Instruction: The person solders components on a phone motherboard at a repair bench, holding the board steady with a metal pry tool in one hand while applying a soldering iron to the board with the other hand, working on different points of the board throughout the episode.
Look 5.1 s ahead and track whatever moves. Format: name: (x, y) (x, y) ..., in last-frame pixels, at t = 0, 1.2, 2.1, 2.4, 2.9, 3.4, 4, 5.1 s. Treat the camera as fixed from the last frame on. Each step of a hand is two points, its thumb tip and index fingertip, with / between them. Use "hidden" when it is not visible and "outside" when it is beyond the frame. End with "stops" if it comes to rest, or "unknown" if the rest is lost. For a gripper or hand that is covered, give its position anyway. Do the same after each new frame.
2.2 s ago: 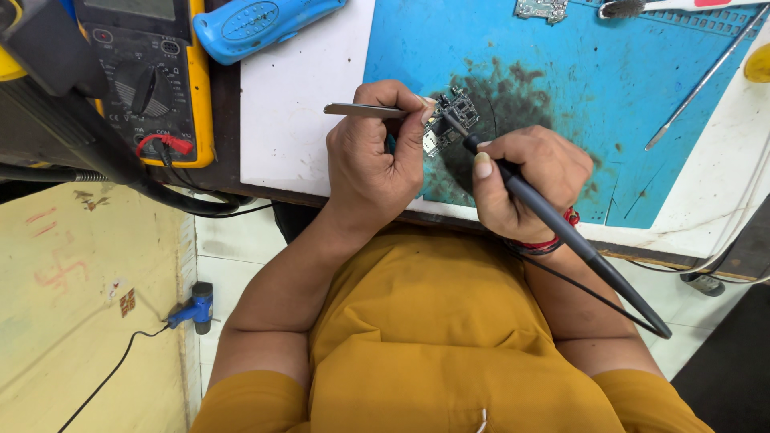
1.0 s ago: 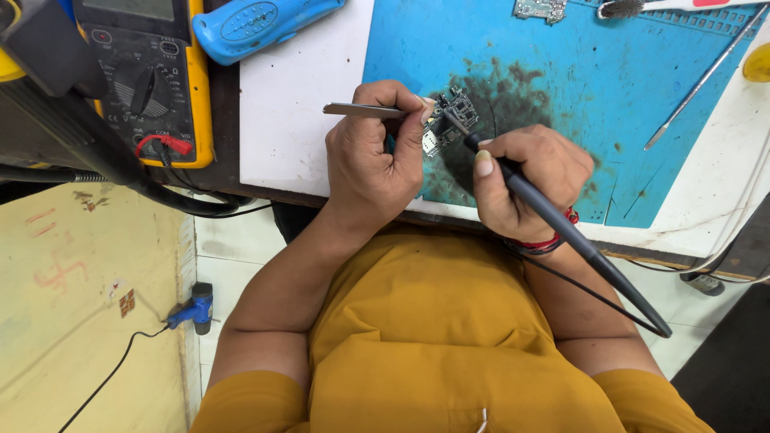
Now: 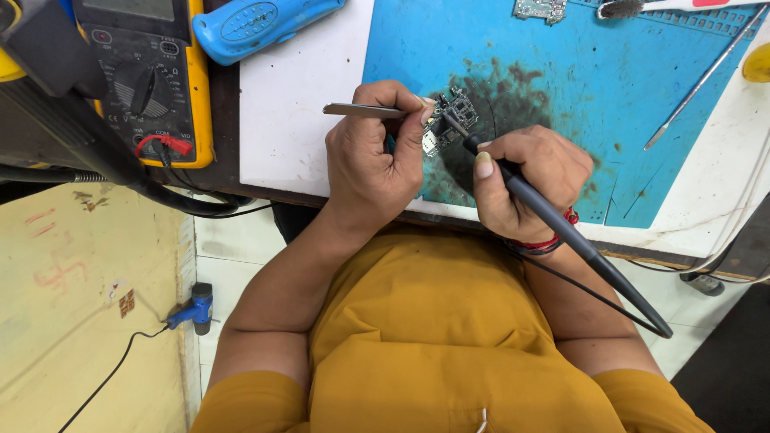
dark grey soldering iron: (529, 196) (528, 197) (530, 195) (530, 195) (529, 197) (535, 191) (495, 131) (509, 141)
metal tweezers: (374, 112) (375, 113) (376, 112) (375, 112) (375, 113) (375, 110) (349, 102) (375, 105)
phone motherboard: (445, 121) (446, 123) (447, 122) (446, 122) (446, 122) (447, 121) (445, 113) (453, 106)
left hand: (425, 108)/(412, 102) (425, 107)/(413, 103) (427, 106)/(412, 101) (426, 107)/(413, 102) (427, 108)/(414, 103) (425, 105)/(412, 100) (401, 96)/(384, 86) (428, 103)/(414, 97)
right hand: (485, 147)/(495, 151) (483, 148)/(495, 152) (487, 145)/(496, 150) (486, 146)/(495, 150) (485, 147)/(495, 153) (500, 143)/(502, 131) (443, 144)/(479, 93) (486, 123)/(503, 86)

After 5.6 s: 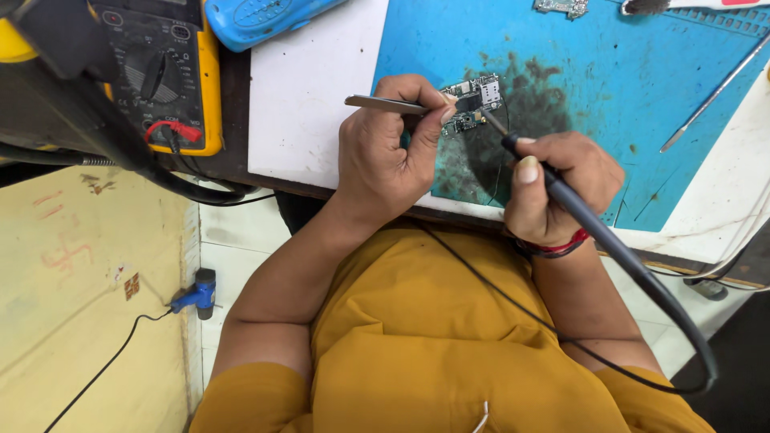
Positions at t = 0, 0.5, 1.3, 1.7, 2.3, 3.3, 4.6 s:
dark grey soldering iron: (564, 196) (548, 197) (548, 197) (548, 196) (548, 196) (568, 194) (559, 188)
right hand: (523, 152)/(530, 142) (508, 155)/(520, 158) (507, 155)/(518, 160) (508, 154)/(518, 158) (507, 154)/(517, 157) (521, 146)/(533, 147) (512, 141)/(527, 149)

